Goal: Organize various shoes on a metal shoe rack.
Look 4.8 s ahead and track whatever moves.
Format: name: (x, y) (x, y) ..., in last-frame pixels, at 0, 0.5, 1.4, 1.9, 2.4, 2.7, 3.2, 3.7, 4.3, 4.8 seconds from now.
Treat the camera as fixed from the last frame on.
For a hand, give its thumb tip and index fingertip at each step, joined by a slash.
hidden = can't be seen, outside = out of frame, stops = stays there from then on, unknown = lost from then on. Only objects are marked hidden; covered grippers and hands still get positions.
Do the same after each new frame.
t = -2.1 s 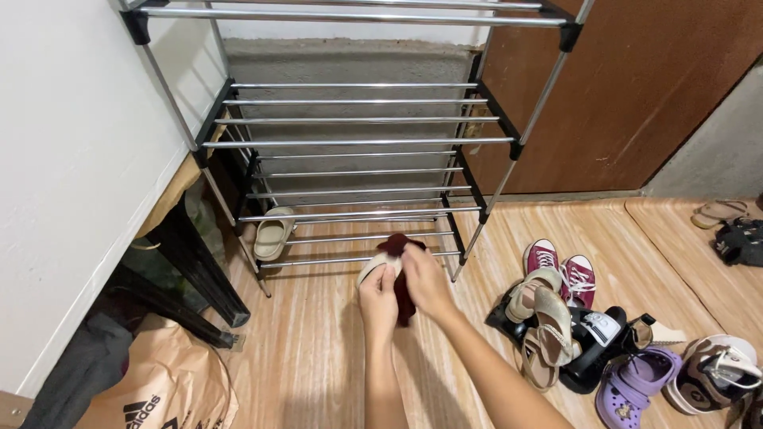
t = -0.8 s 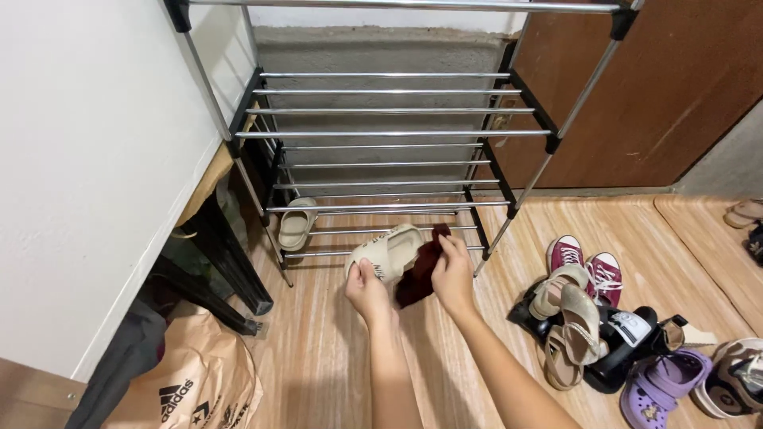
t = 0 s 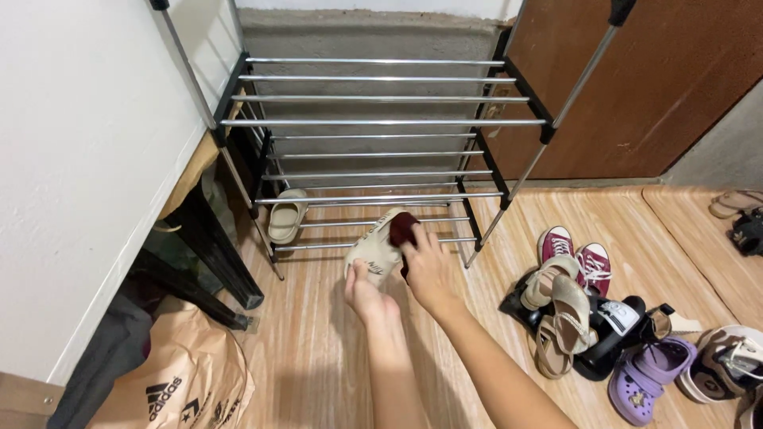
beige slide sandal: (379, 245) (381, 233) (398, 228) (398, 239) (396, 244) (401, 240) (395, 246) (393, 241) (391, 241) (387, 246)
maroon cloth: (402, 231) (403, 220) (414, 221) (412, 234) (418, 241) (418, 249) (411, 248) (409, 257) (405, 267) (402, 263)
left hand: (357, 261)/(359, 254) (363, 239)/(367, 233) (377, 234)/(381, 229) (377, 252)/(380, 243) (378, 248)/(380, 241) (383, 248)/(385, 243) (380, 252)/(381, 247) (375, 251)/(378, 244) (372, 248)/(379, 242) (367, 252)/(373, 245)
right hand: (408, 266)/(399, 252) (407, 257)/(403, 235) (425, 252)/(413, 235) (423, 266)/(415, 252) (430, 267)/(421, 250) (434, 270)/(423, 247) (427, 269)/(412, 250) (422, 268)/(408, 249) (419, 270)/(406, 252) (408, 275)/(402, 256)

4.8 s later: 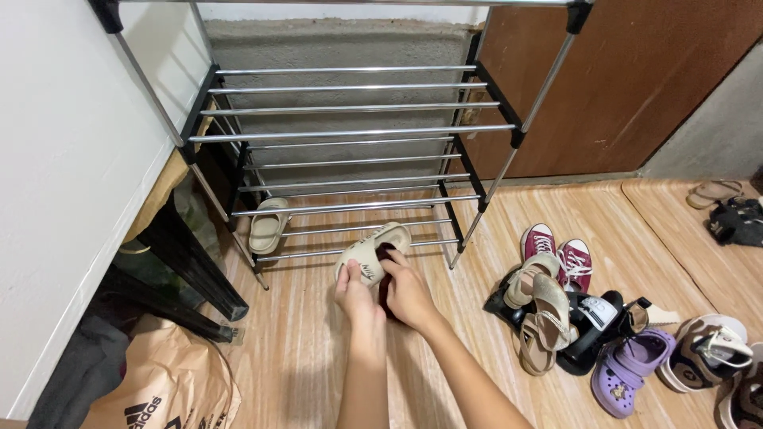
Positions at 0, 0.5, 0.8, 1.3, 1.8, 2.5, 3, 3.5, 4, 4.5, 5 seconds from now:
beige slide sandal: (370, 253) (371, 249) (382, 251) (378, 223) (376, 219) (377, 238) (372, 254) (385, 232) (385, 244) (348, 278) (355, 279)
maroon cloth: (385, 269) (397, 258) (395, 295) (399, 240) (410, 264) (398, 269) (404, 273) (405, 303) (401, 310) (393, 262) (398, 290)
left hand: (350, 260)/(356, 252) (354, 257)/(357, 250) (368, 251)/(369, 244) (359, 251)/(366, 238) (364, 249)/(372, 242) (366, 249)/(361, 238) (376, 249)/(367, 246) (385, 248)/(379, 258) (362, 258)/(372, 258) (370, 269)/(374, 261) (385, 261)/(390, 254)
right hand: (392, 281)/(385, 262) (393, 278)/(389, 264) (391, 279)/(397, 267) (396, 278)/(394, 274) (390, 268)/(391, 241) (403, 243)/(412, 225) (416, 256)/(411, 241) (409, 261)/(418, 252) (400, 283)/(409, 274) (386, 274)/(378, 256) (391, 243)/(391, 244)

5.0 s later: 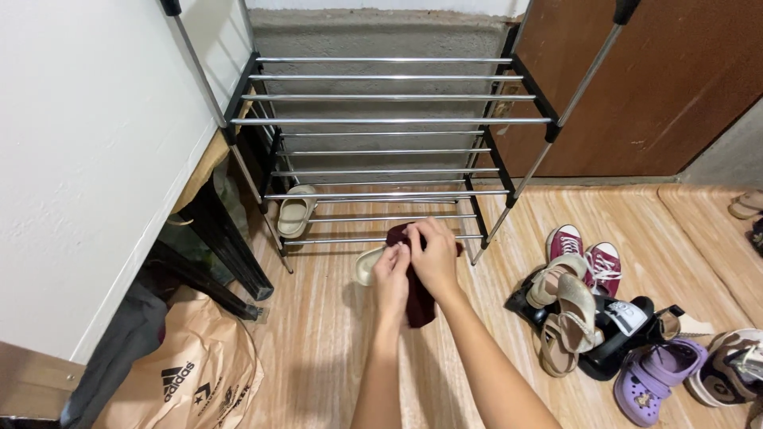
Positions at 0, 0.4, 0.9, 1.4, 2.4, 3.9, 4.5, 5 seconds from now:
beige slide sandal: (372, 263) (390, 251) (365, 257) (367, 251) (365, 256) (390, 257) (378, 252) (381, 246)
maroon cloth: (414, 276) (425, 267) (418, 279) (416, 257) (412, 284) (401, 277) (402, 275) (425, 313)
left hand: (403, 247)/(407, 241) (384, 243)/(385, 239) (387, 248)/(380, 242) (394, 251)/(389, 243) (382, 252)/(375, 243) (378, 246)/(349, 255) (366, 250)/(353, 247) (367, 243)/(365, 235)
right hand: (409, 229)/(410, 231) (451, 233)/(442, 235) (411, 235)/(407, 222) (414, 249)/(419, 241) (413, 259)/(425, 251) (410, 239)/(405, 229) (413, 256)/(402, 245) (400, 257)/(406, 239)

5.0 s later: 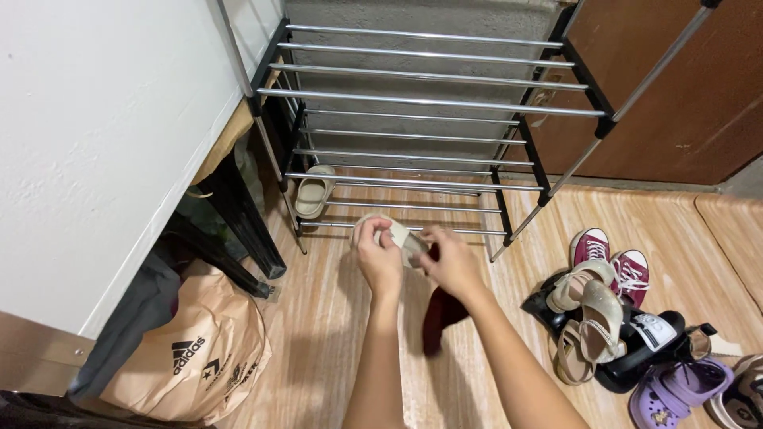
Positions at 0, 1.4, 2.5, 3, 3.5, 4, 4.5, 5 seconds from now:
beige slide sandal: (399, 240) (356, 196) (345, 192) stops
maroon cloth: (440, 312) (361, 260) (367, 264) (375, 263) (476, 297) (541, 311) (587, 313) (591, 359)
left hand: (386, 235)/(385, 227) (336, 214)/(327, 206) (336, 212)/(331, 200) (363, 220)/(352, 207) (472, 265)/(469, 273) (555, 298)/(547, 275) (584, 290)/(573, 294) (590, 301)/(581, 306)
right hand: (419, 252)/(426, 234) (358, 213)/(368, 205) (345, 204)/(349, 194) (381, 233)/(382, 219) (490, 268)/(502, 257) (569, 286)/(570, 285) (623, 307)/(612, 293) (622, 331)/(632, 331)

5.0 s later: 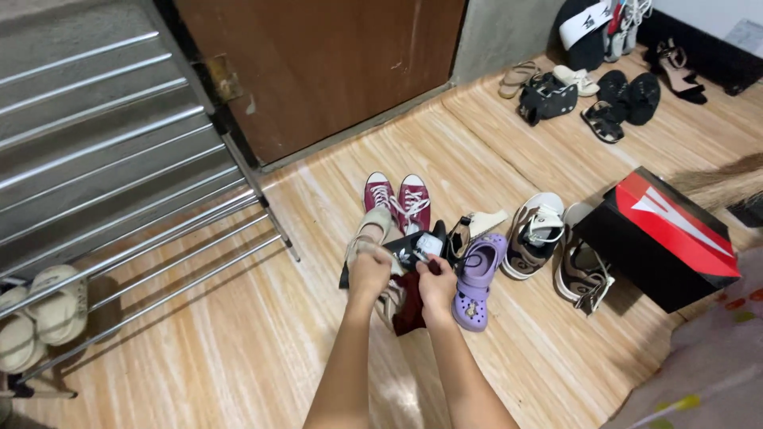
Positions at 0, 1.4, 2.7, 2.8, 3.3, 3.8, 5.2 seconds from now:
maroon cloth: (409, 303) (356, 305) (267, 292) (274, 275) (261, 285) (255, 302) (272, 300)
black slide with white strap: (423, 248) (329, 226) (229, 274) (222, 277) (231, 274) (221, 273) (227, 281)
left hand: (383, 254)/(380, 261) (314, 234)/(320, 223) (243, 284)/(255, 276) (235, 283)/(245, 269) (243, 278)/(256, 269) (222, 284)/(236, 265) (246, 287)/(242, 275)
right hand: (419, 264)/(430, 256) (345, 272)/(355, 260) (261, 271)/(254, 292) (262, 280)/(262, 306) (254, 293)/(260, 298) (251, 308)/(261, 317) (269, 283)/(263, 273)

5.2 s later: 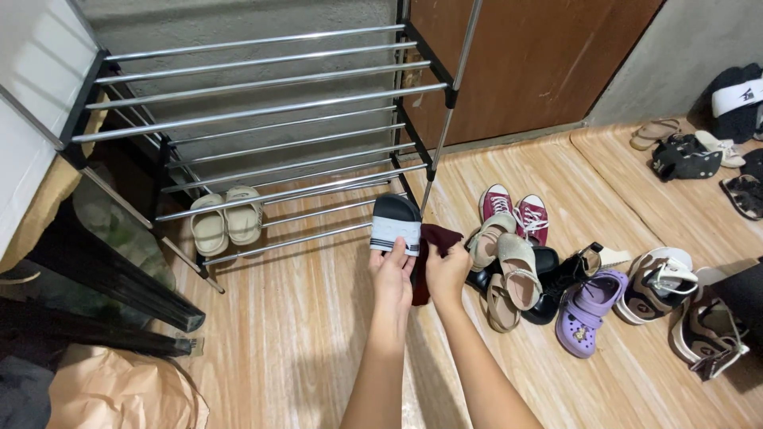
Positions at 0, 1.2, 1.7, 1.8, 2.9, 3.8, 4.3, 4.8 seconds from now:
maroon cloth: (429, 253) (426, 251) (417, 253) (412, 255) (415, 262) (427, 240) (419, 246) (403, 238)
black slide with white strap: (396, 228) (389, 224) (382, 224) (376, 225) (374, 221) (404, 213) (397, 214) (390, 215)
left hand: (399, 239)/(392, 231) (390, 237)/(382, 227) (385, 238)/(377, 227) (379, 238)/(372, 228) (376, 236)/(369, 225) (376, 229)/(400, 216) (366, 229)/(394, 216) (358, 233)/(389, 219)
right hand: (430, 238)/(428, 228) (423, 240)/(423, 231) (415, 240)/(414, 232) (412, 245)/(410, 236) (417, 246)/(416, 242) (432, 236)/(424, 220) (426, 251)/(416, 237) (404, 251)/(395, 238)

